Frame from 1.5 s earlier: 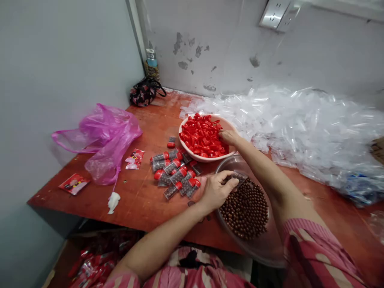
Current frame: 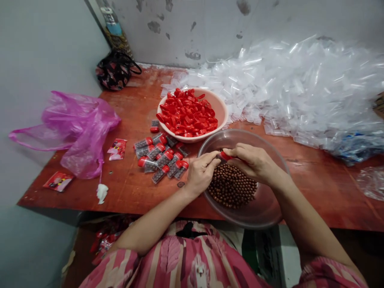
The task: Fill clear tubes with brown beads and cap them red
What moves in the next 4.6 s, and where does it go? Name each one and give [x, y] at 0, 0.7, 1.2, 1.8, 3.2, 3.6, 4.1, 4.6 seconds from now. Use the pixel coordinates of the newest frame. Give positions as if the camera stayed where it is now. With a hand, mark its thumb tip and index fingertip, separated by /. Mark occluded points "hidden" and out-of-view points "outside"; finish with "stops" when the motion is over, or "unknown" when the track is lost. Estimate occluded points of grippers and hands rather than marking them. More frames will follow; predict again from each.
red flip-top cap: [225, 155] [222, 145] [232, 155] [228, 150] hidden hidden hidden hidden
clear plastic tube: hidden hidden hidden hidden [267, 129] [234, 154] [237, 153] [221, 155]
left hand: [219, 159]/[223, 154] [213, 151]/[215, 143] [223, 160]/[228, 152] [219, 156]/[222, 147] [208, 180]/[205, 155] [206, 176]/[212, 155] stops
right hand: [230, 161]/[223, 156] [239, 152]/[233, 145] [239, 153]/[222, 149] [238, 147]/[222, 143] [270, 133]/[269, 129] [240, 157]/[230, 148] [242, 157]/[238, 153] [224, 155]/[218, 150]

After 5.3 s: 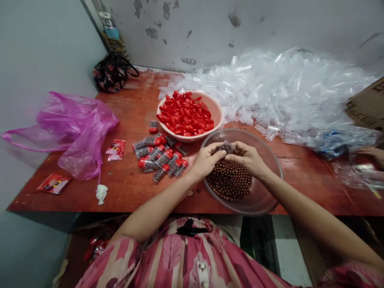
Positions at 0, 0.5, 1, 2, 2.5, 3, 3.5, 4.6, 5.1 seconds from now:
clear plastic tube: [226, 148] [225, 152] [224, 153] [224, 150] [224, 158] [226, 151] [228, 157] [149, 142] [146, 149]
red flip-top cap: hidden hidden hidden [230, 145] [230, 155] [234, 147] [234, 154] [154, 134] [152, 142]
left hand: [228, 152]/[228, 145] [229, 153]/[228, 148] [223, 150]/[225, 148] [224, 152]/[227, 146] [224, 159]/[230, 154] [226, 153]/[229, 146] [227, 157]/[233, 149] [182, 135]/[179, 124] [213, 172]/[198, 148]
right hand: [227, 157]/[227, 150] [231, 136]/[223, 129] unknown

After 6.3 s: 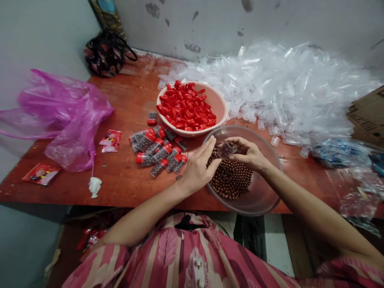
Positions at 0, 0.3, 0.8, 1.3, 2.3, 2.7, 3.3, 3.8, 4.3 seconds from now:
clear plastic tube: [227, 149] [229, 150] [228, 151] [227, 149] [216, 141] [213, 140] [224, 147] [225, 149] [223, 143]
red flip-top cap: hidden hidden hidden [208, 105] [224, 140] [222, 146] [231, 141] [231, 145] [231, 137]
left hand: [219, 160]/[219, 138] [228, 154]/[231, 144] [227, 156]/[230, 147] [224, 151]/[226, 146] [216, 143]/[215, 138] [215, 141]/[213, 135] [224, 150]/[227, 142] [223, 152]/[228, 145] [223, 143]/[223, 137]
right hand: [230, 159]/[225, 142] [231, 158]/[228, 141] [239, 150]/[242, 147] [206, 107]/[206, 109] [223, 145]/[220, 139] [221, 151]/[227, 149] [234, 147]/[234, 142] [234, 152]/[237, 151] [246, 141]/[238, 127]

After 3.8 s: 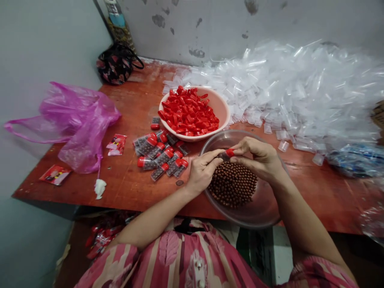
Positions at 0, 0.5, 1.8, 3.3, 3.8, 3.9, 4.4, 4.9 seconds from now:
clear plastic tube: [223, 156] [221, 150] [158, 137] hidden hidden hidden hidden hidden
red flip-top cap: [230, 152] [229, 144] [164, 129] hidden hidden hidden hidden hidden
clear plastic tube: hidden hidden [285, 143] [223, 165] [225, 155] [226, 157] [232, 167] [228, 162]
left hand: [222, 159]/[227, 152] [221, 150]/[222, 143] [156, 136]/[156, 125] [211, 170]/[208, 150] [226, 157]/[229, 148] [227, 159]/[229, 149] [229, 169]/[238, 162] [225, 165]/[232, 155]
right hand: [232, 160]/[236, 159] [245, 148]/[238, 133] [286, 138]/[287, 137] [225, 167]/[223, 161] [240, 159]/[237, 145] [239, 162]/[233, 151] [219, 113]/[217, 115] [208, 115]/[208, 112]

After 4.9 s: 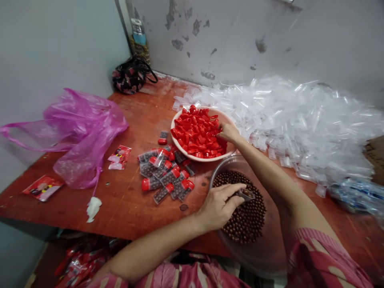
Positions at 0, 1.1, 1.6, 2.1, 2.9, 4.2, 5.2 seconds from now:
clear plastic tube: [245, 194] [233, 178] [234, 180] [238, 187] [231, 181] [231, 179] [132, 186]
red flip-top cap: [219, 130] [236, 152] [242, 170] [241, 180] [236, 175] [233, 167] [140, 178]
left hand: [242, 198]/[249, 187] [240, 186]/[239, 175] [246, 194]/[247, 183] [247, 201]/[256, 198] [246, 197]/[249, 189] [245, 188]/[240, 177] [190, 163]/[194, 150]
right hand: [217, 135]/[217, 131] [241, 161]/[240, 158] [254, 195]/[248, 181] [254, 207]/[257, 200] [270, 197]/[250, 187] [233, 204]/[244, 169] [263, 146]/[264, 142]

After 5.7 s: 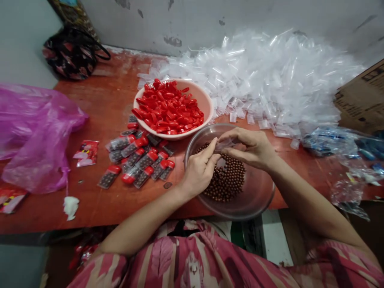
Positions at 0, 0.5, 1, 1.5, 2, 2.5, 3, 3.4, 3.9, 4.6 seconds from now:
clear plastic tube: [224, 145] [217, 144] [222, 160] [206, 157] [213, 152] [208, 151] [208, 152] [197, 144] [210, 153] [213, 161]
red flip-top cap: hidden hidden hidden hidden hidden hidden [190, 103] [204, 130] [217, 147] [215, 153]
left hand: [217, 154]/[219, 138] [214, 159]/[217, 149] [202, 169]/[206, 163] [194, 161]/[200, 153] [213, 159]/[217, 146] [210, 156]/[208, 151] [207, 155]/[212, 148] [200, 147]/[201, 141] [212, 157]/[214, 149] [213, 164]/[219, 159]
right hand: [225, 149]/[221, 138] [215, 151]/[215, 135] [228, 161]/[222, 159] [205, 167]/[200, 155] [216, 163]/[214, 145] [201, 109]/[199, 111] [192, 107]/[190, 105] [202, 135]/[197, 126] [222, 151]/[213, 142] [221, 164]/[221, 150]

